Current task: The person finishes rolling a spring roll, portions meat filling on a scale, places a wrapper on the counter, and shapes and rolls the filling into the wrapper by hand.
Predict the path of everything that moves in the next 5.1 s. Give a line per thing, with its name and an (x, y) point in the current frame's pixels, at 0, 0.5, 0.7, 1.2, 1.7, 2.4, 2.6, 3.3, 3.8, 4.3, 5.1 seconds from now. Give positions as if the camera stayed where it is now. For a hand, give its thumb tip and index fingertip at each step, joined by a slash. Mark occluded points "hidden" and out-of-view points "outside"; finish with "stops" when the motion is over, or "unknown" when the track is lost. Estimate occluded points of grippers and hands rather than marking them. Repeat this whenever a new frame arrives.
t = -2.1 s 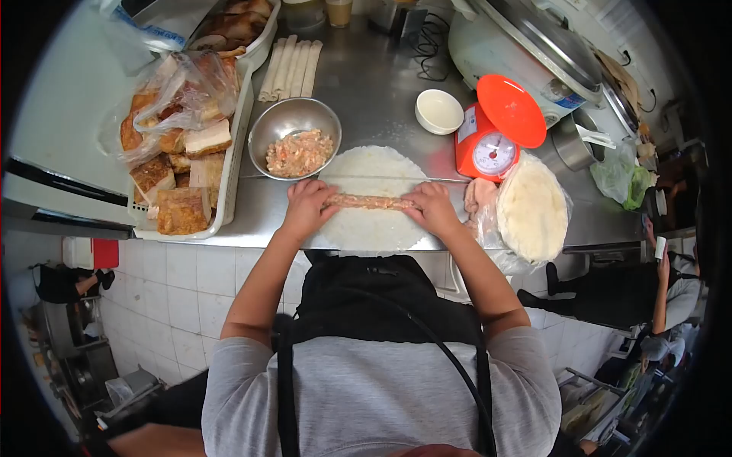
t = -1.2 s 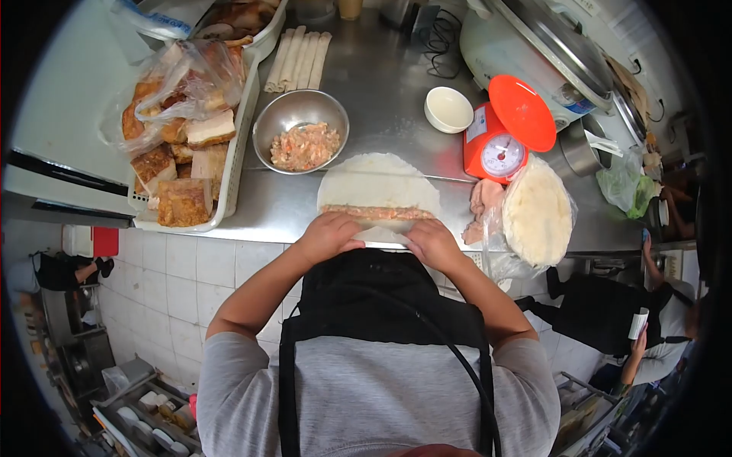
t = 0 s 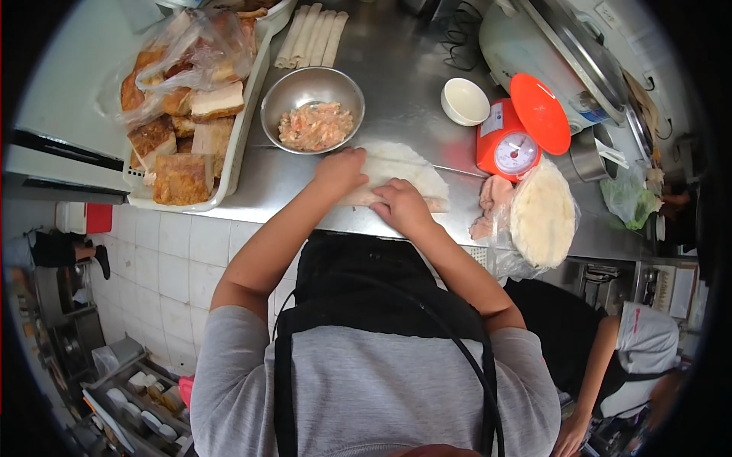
spring roll wrapper with filling: (387, 185) (388, 189) (392, 188) (391, 189) (390, 191) (390, 198) (393, 199) (389, 199) (387, 198) (391, 187) (389, 191)
left hand: (368, 178)/(362, 164) (393, 163)/(393, 147) (393, 164)/(394, 147) (394, 163)/(395, 146) (406, 165)/(400, 143) (411, 167)/(406, 141) (423, 172)/(420, 142) (423, 172)/(419, 141) (417, 167)/(413, 140) (387, 174)/(382, 148) (378, 158)/(383, 150)
right hand: (375, 210)/(376, 194) (368, 213)/(369, 197) (352, 211)/(355, 195) (340, 210)/(342, 195) (372, 216)/(374, 201) (416, 217)/(417, 204) (419, 221)/(420, 208) (408, 221)/(410, 208) (385, 219)/(388, 207) (358, 214)/(360, 201) (346, 213)/(347, 197)

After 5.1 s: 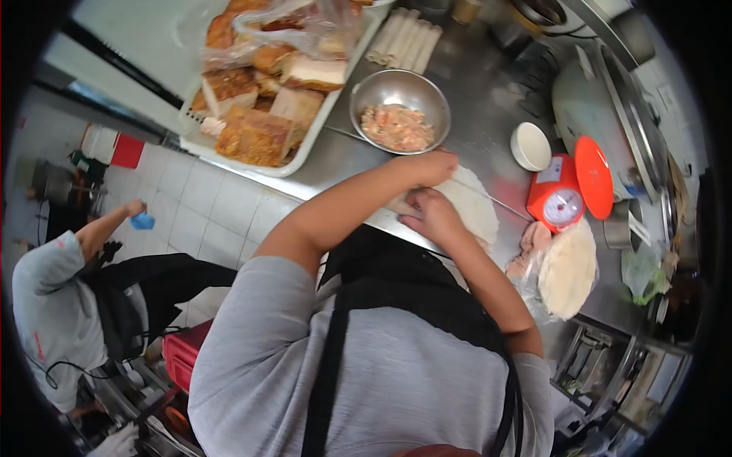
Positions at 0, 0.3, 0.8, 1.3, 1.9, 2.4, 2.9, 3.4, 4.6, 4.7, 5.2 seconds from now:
spring roll wrapper with filling: (451, 210) (449, 215) (448, 218) (447, 209) (449, 211) (448, 202) (453, 205) (447, 195) (456, 195) stops
left hand: (447, 177)/(452, 170) (403, 214)/(413, 204) (404, 215)/(408, 202) (424, 219)/(432, 202) (414, 206)/(417, 194) (428, 208)/(436, 194) (419, 203)/(427, 187) (422, 190)/(423, 182) (439, 202)/(449, 191) stops
right hand: (407, 220)/(411, 204) (408, 221)/(415, 210) (478, 245)/(483, 237) (450, 232)/(460, 215) (477, 234)/(482, 222) (451, 222)/(457, 207) (471, 227)/(479, 214) (459, 210)/(461, 197) (507, 221)/(487, 207) (498, 206)/(477, 191) (531, 174)/(528, 156)

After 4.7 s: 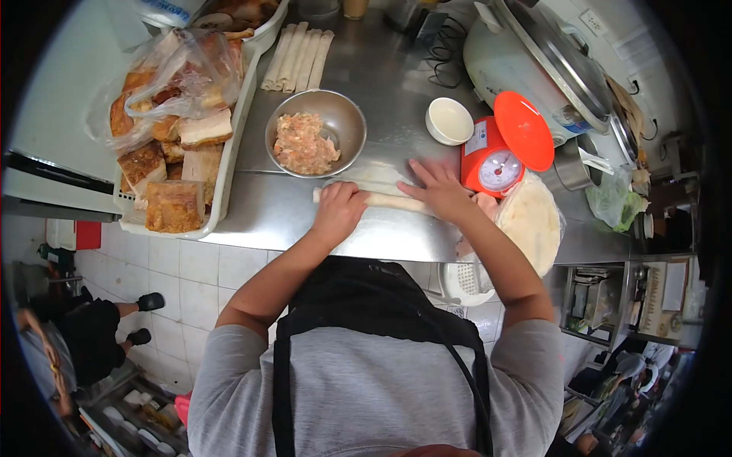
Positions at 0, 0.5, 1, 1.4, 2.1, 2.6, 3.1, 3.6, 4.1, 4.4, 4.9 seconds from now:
spring roll wrapper with filling: (379, 198) (377, 199) (370, 198) (370, 198) (366, 197) (362, 197) (367, 198) (355, 198) (362, 198) (367, 198) (379, 198)
left hand: (365, 208)/(368, 196) (364, 208)/(367, 196) (342, 208)/(343, 190) (341, 207)/(343, 188) (333, 205)/(332, 185) (330, 206)/(329, 190) (330, 206)/(328, 189) (328, 204)/(321, 193) (329, 205)/(322, 190) (340, 193)/(328, 172) (351, 207)/(354, 188)
right hand: (427, 193)/(401, 185) (454, 149)/(446, 132) (410, 186)/(388, 182) (389, 178)/(365, 174) (410, 165)/(392, 153) (365, 187)/(344, 183) (454, 140)/(448, 124) (342, 191)/(335, 180) (374, 185)/(367, 168) (393, 214)/(387, 198) (413, 212)/(413, 197)

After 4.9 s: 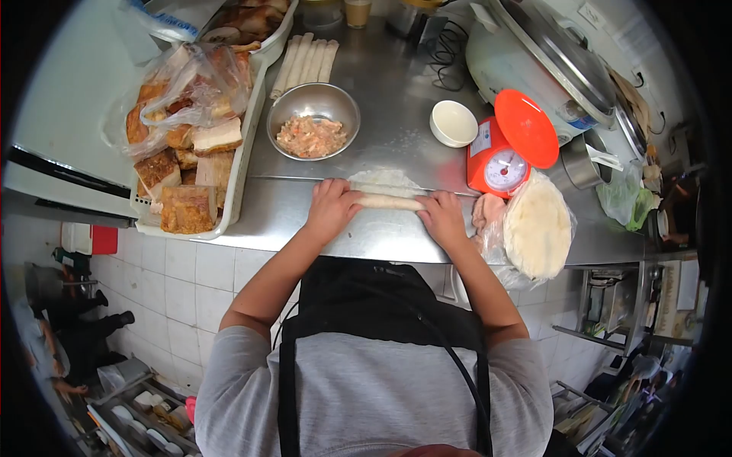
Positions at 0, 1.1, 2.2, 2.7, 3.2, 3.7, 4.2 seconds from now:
spring roll wrapper with filling: (385, 201) (380, 180) (382, 171) (390, 175) (418, 165) (412, 156) (424, 170)
left hand: (357, 209)/(360, 191) (371, 187)/(374, 173) (368, 176)/(361, 155) (404, 149)/(396, 146) (432, 171)/(431, 161) (431, 161)/(428, 157) (439, 178)/(431, 169)
right hand: (419, 214)/(419, 199) (387, 187)/(384, 175) (390, 179)/(386, 163) (414, 200)/(410, 172) (450, 186)/(433, 161) (454, 200)/(439, 169) (449, 185)/(439, 162)

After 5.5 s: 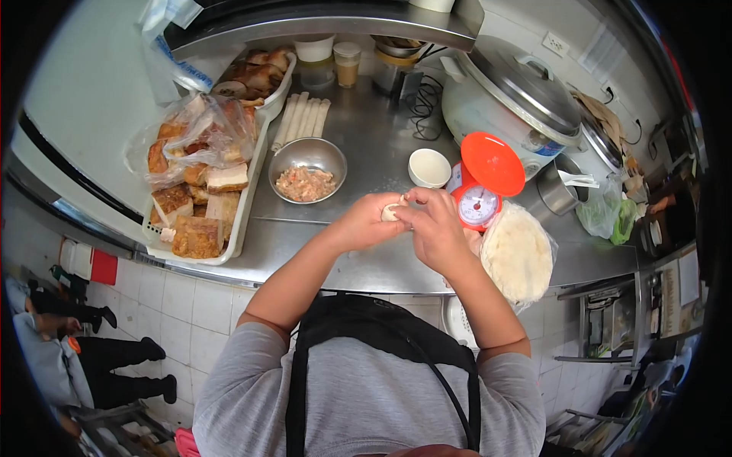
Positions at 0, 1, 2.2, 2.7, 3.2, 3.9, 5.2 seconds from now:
spring roll wrapper with filling: (392, 213) (389, 204) (393, 205) (380, 212) (380, 197) (378, 197) (360, 146)
left hand: (408, 225)/(409, 218) (403, 207)/(399, 205) (412, 206)/(416, 189) (399, 218)/(404, 210) (389, 199)/(383, 190) (390, 201)/(385, 195) (282, 212)/(283, 204)
right hand: (412, 222)/(399, 210) (409, 219)/(396, 199) (410, 193)/(409, 171) (407, 207)/(393, 192) (387, 194)/(387, 186) (404, 202)/(387, 191) (351, 143)/(351, 137)

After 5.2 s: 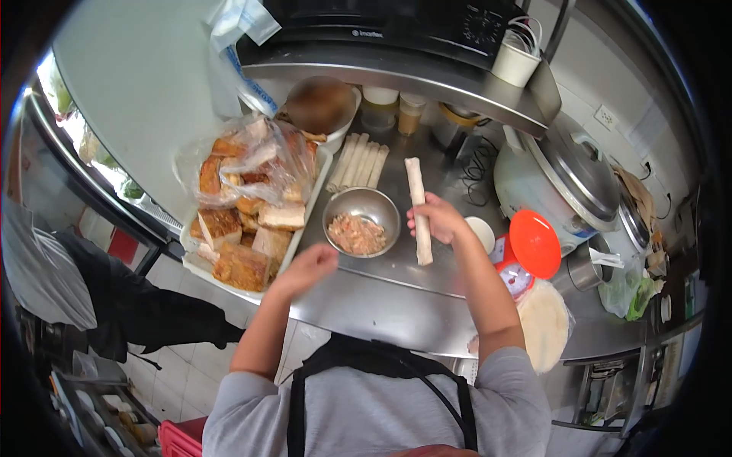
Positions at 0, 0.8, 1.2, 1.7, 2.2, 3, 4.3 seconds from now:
spring roll wrapper with filling: (419, 211) (373, 166) (372, 175) stops
steel bowl of meat filling: (361, 223) (361, 223) (371, 235) (399, 247) stops
handful of minced meat filling: hidden hidden hidden (387, 246) (386, 241) (407, 247) (431, 254)
left hand: (335, 264)/(335, 254) (333, 248)/(328, 247) (349, 252)/(343, 248) (366, 222)/(363, 224) (371, 242)/(369, 236) (377, 233)/(380, 224) (367, 238)/(365, 230)
right hand: (412, 209)/(412, 201) (363, 162)/(367, 156) (365, 216)/(370, 202) (383, 262)/(391, 232) (389, 254)/(397, 232) (409, 257)/(412, 251) (432, 243)/(431, 242)

